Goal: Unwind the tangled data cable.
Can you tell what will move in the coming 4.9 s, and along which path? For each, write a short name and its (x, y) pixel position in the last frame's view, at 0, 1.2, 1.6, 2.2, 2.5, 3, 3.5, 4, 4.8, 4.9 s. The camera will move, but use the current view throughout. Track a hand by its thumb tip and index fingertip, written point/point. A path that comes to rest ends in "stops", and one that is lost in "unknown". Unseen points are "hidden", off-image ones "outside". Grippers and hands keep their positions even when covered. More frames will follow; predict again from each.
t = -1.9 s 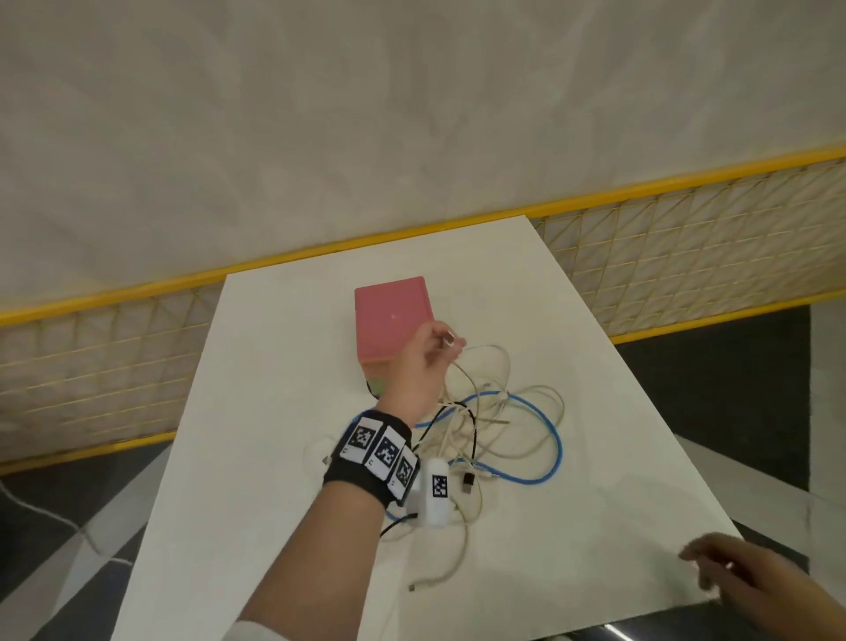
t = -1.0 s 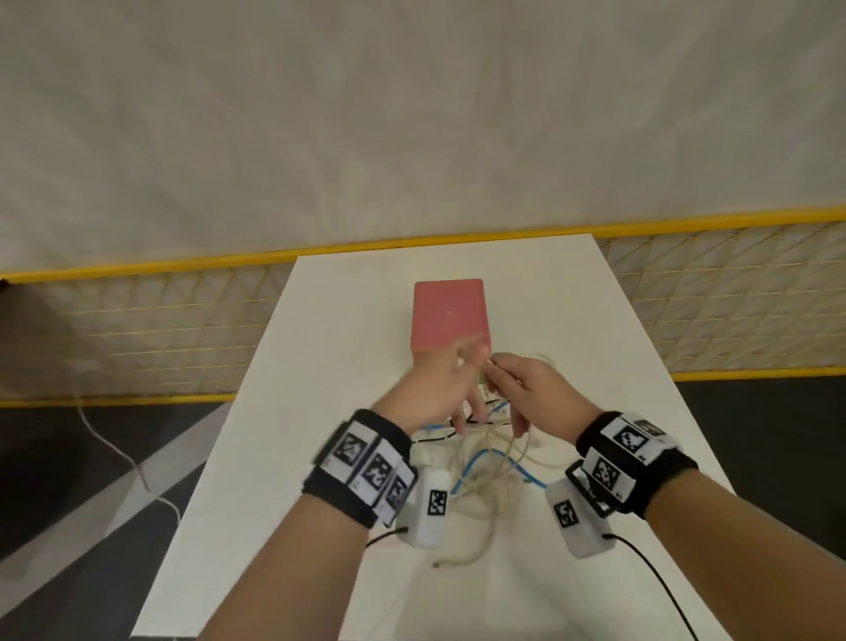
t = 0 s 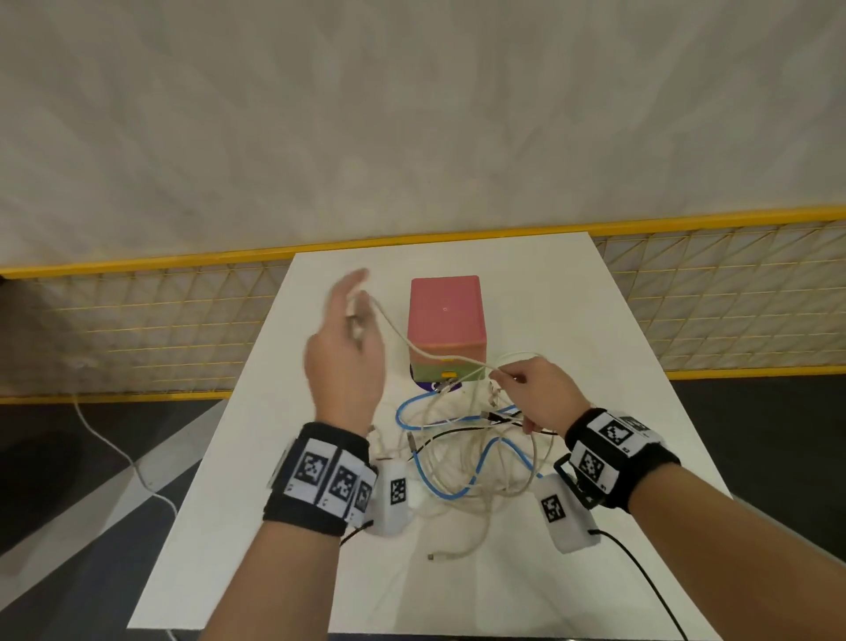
black data cable: (449, 432) (449, 432) (449, 432) (447, 423) (441, 413) (445, 403) (445, 387) (442, 389) (461, 394) (463, 395)
white data cable: (423, 352) (462, 354) (450, 357) (441, 343) (375, 356) (407, 307) (376, 314) (376, 304) (435, 334) (434, 332)
left hand: (360, 293)/(362, 265) (437, 345)/(423, 295) (441, 321)/(416, 345) (416, 326)/(404, 280) (471, 356)/(457, 366) (483, 347)/(480, 351) (457, 301)/(448, 323) (455, 311)/(453, 327) (414, 317)/(428, 334) (407, 309)/(425, 324)
right hand: (497, 371)/(499, 397) (484, 371)/(468, 380) (487, 383)/(478, 390) (486, 365)/(478, 373) (474, 376)/(461, 367) (484, 354)/(472, 351) (465, 363)/(464, 343) (485, 349)/(464, 353) (475, 370)/(464, 366) (467, 379)/(462, 370)

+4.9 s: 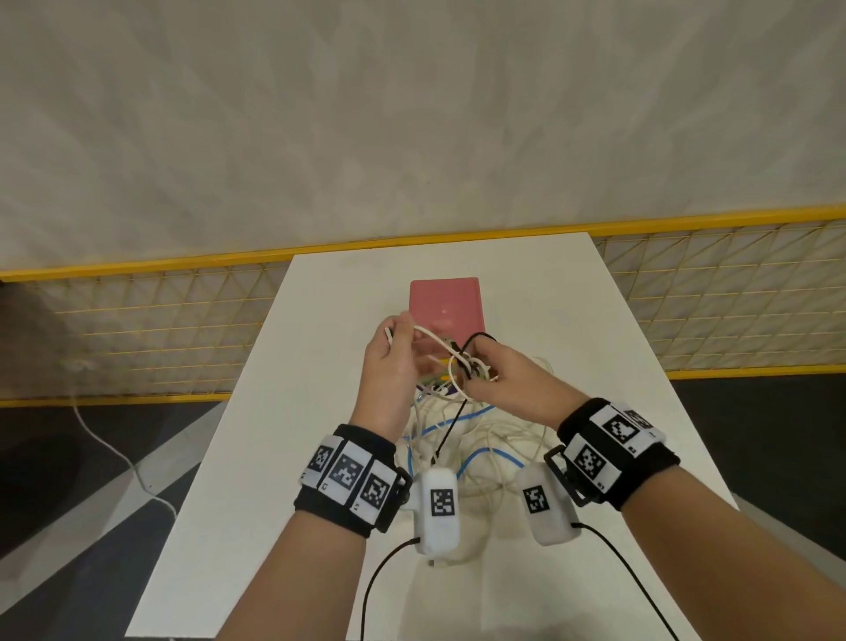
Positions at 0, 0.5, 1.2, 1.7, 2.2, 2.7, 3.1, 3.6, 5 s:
black data cable: (463, 403) (494, 415) (458, 375) (464, 355) (468, 381) (482, 391) (483, 386) (478, 383) hidden
white data cable: (434, 337) (386, 314) (455, 339) (451, 344) (442, 338) (446, 336) (438, 326) (443, 332) (341, 297)
left hand: (405, 313)/(424, 329) (474, 378)/(473, 364) (442, 333)/(448, 343) (440, 333)/(448, 343) (427, 332)/(439, 331) (439, 336)/(449, 332) (428, 324)/(439, 323) (439, 328)/(447, 324) (417, 325)/(424, 319)
right hand: (466, 384)/(462, 375) (459, 394)/(460, 368) (477, 366)/(468, 347) (470, 368)/(479, 361) (469, 351)/(464, 340) (465, 361)/(468, 355) (467, 344)/(455, 330) (458, 338)/(463, 343) (421, 332)/(422, 334)

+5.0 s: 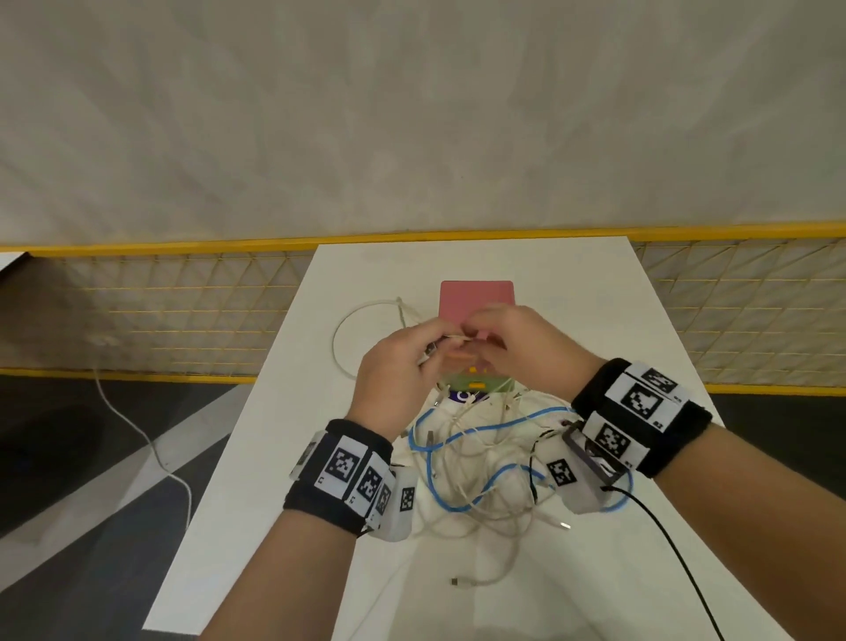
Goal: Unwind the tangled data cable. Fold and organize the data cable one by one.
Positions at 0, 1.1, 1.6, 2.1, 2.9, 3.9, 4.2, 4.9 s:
blue data cable: (476, 502) (476, 502) (440, 455) (438, 405) (467, 377) (436, 323) (463, 356) (403, 335)
white data cable: (377, 304) (364, 335) (370, 336) (391, 382) hidden (407, 385) (418, 403) (408, 412)
left hand: (458, 339)/(465, 332) (391, 388)/(396, 389) (390, 353)/(409, 364) (353, 290)/(371, 310) (438, 331)/(432, 284) (399, 305)/(394, 278) (436, 330)/(413, 343) (411, 362)/(396, 324)
right hand: (460, 345)/(459, 347) (423, 468)/(433, 465) (466, 395)/(451, 392) (485, 424)/(489, 449) (501, 383)/(497, 408) (506, 376)/(502, 396) (491, 368)/(482, 380) (455, 354)/(463, 371)

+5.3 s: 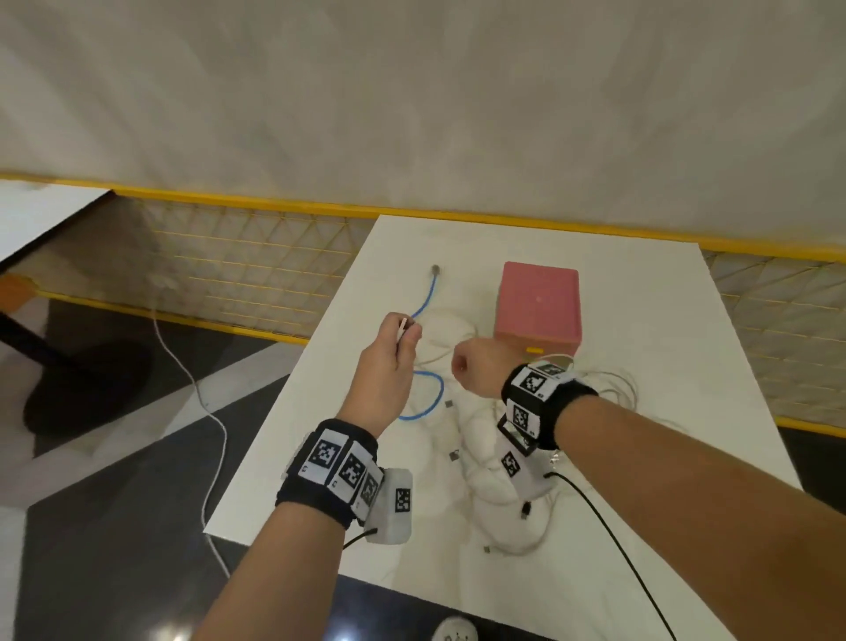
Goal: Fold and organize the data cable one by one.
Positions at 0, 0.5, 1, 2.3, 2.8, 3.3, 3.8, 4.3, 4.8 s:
blue data cable: (436, 379) (420, 374) (403, 346) (476, 374) (484, 376) (438, 332) (482, 374) (476, 375) (470, 374)
white data cable: (449, 324) (435, 339) hidden (476, 345) (491, 338) (462, 323) (496, 340) (490, 336) (464, 328)
white data cable: (465, 436) (448, 417) (521, 440) (544, 335) (549, 312) (582, 328) (547, 334) (535, 295) (525, 316)
left hand: (413, 326)/(416, 336) (377, 329)/(396, 330) (489, 323)/(492, 335) (460, 261)/(445, 230) (502, 256)/(486, 277) (588, 344)/(595, 314) (513, 292)/(522, 253) (494, 304)/(484, 288) (446, 334)/(447, 336)
right hand: (462, 369)/(458, 372) (452, 417)/(461, 407) (485, 346)/(486, 347) (592, 368)/(587, 391) (611, 380)/(612, 400) (597, 352)/(585, 353) (589, 352)/(578, 365) (560, 323)/(546, 320) (462, 459)/(476, 447)

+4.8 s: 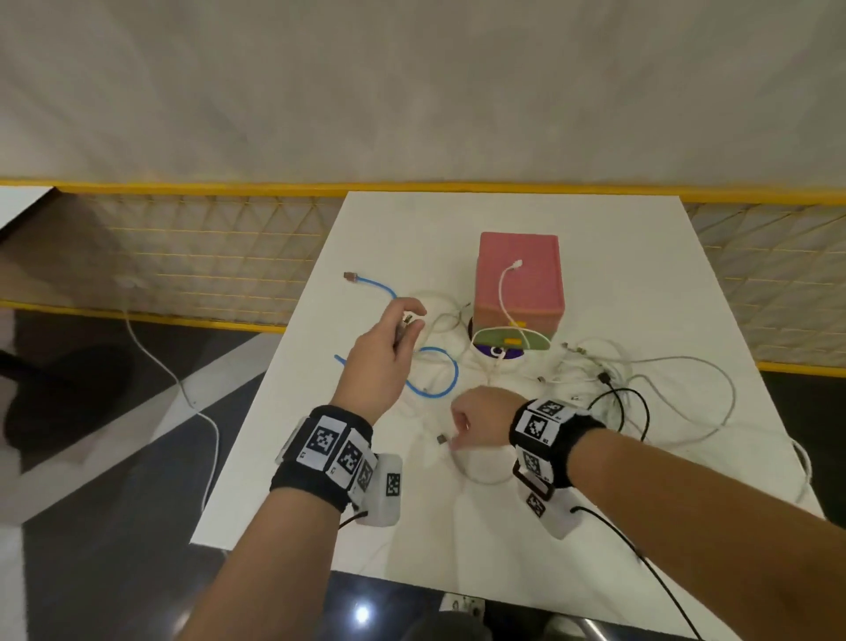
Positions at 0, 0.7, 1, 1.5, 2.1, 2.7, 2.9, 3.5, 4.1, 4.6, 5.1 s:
blue data cable: (449, 359) (389, 329) (466, 378) (399, 332) (407, 335) (410, 330) (482, 370) (478, 368) (455, 352) (389, 331) (396, 335)
white data cable: (439, 311) (434, 313) (464, 325) (431, 311) (431, 319) (436, 314) (478, 332) (470, 329) (446, 319) (443, 309) hidden
white data cable: (502, 293) (513, 299) (522, 298) (527, 286) (537, 287) (542, 274) (540, 287) (538, 285) (507, 330) (520, 296) (525, 289)
white data cable: (482, 478) (478, 372) (496, 357) (560, 339) (581, 340) (544, 280) (573, 294) (557, 284) (439, 258) (443, 257) (471, 255)
white data cable: (694, 363) (694, 363) (694, 363) (694, 363) (694, 363) (694, 363) (694, 363) (694, 363) (694, 363) (675, 365) (679, 372)
left hand: (419, 319)/(422, 321) (469, 337)/(460, 347) (438, 269)/(440, 291) (533, 330)/(536, 322) (552, 304)/(559, 275) (571, 319)/(564, 308) (501, 231)/(487, 247) (481, 243)/(465, 248) (414, 288)/(404, 252) (451, 334)/(442, 338) (497, 304)/(485, 311)
right hand: (450, 444)/(464, 430) (477, 376)/(478, 383) (510, 381)/(509, 403) (552, 351)/(555, 375) (567, 333)/(561, 356) (568, 323)/(563, 342) (581, 331)/(575, 354) (586, 342)/(574, 353) (514, 294)/(501, 239) (494, 418)/(501, 407) (491, 357)/(490, 359)

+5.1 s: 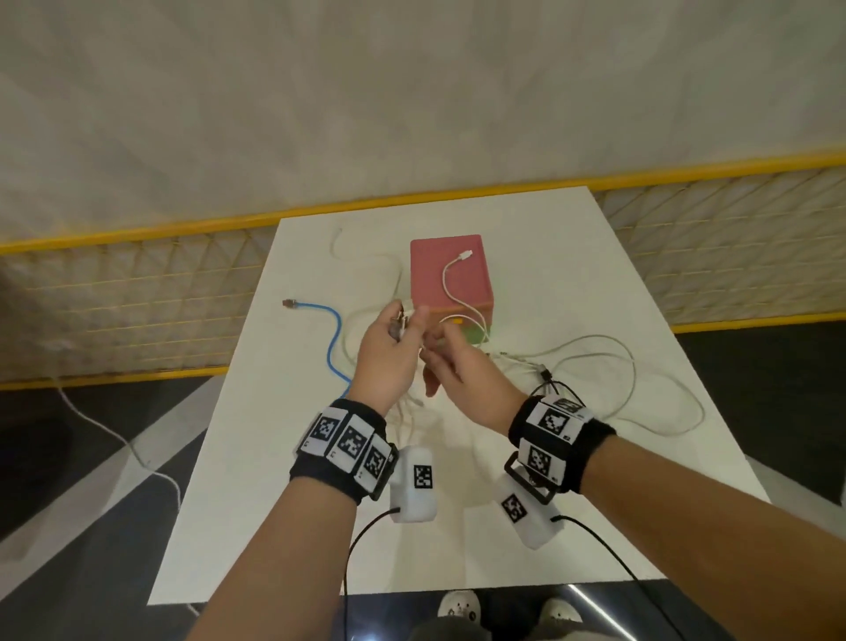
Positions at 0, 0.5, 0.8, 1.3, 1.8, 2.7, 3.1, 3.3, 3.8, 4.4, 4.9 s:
blue data cable: (332, 346) (408, 360) (339, 345) (416, 366) (402, 361) (345, 349) (348, 346) (348, 345) (348, 344) (338, 345) (325, 318)
white data cable: (447, 284) (456, 288) (452, 280) (457, 284) (456, 286) (468, 269) (465, 284) (472, 261) (470, 265) (461, 276) hidden
white data cable: (377, 258) (401, 278) (393, 261) (373, 255) (396, 307) (388, 266) (360, 256) (387, 256) (388, 255) (377, 251) (355, 245)
white data cable: (595, 338) (469, 368) (474, 311) (462, 307) (460, 301) (495, 294) (479, 285) (482, 289) (485, 294) (453, 267) (426, 312)
left hand: (422, 302)/(416, 311) (359, 223)/(348, 241) (476, 316)/(475, 306) (423, 272)/(422, 298) (353, 251)/(358, 280) (486, 291)/(483, 306) (435, 275)/(417, 213) (488, 292)/(479, 275) (486, 292)/(482, 263) (439, 295)/(435, 316) (394, 310)/(378, 268)
right hand: (426, 352)/(426, 354) (493, 384)/(498, 405) (484, 343)/(495, 369) (508, 341)/(517, 371) (561, 327)/(574, 356) (511, 294)/(507, 315) (518, 312)/(509, 325) (488, 286)/(481, 296) (495, 297)/(483, 302) (465, 294)/(461, 254) (417, 274)/(398, 283)

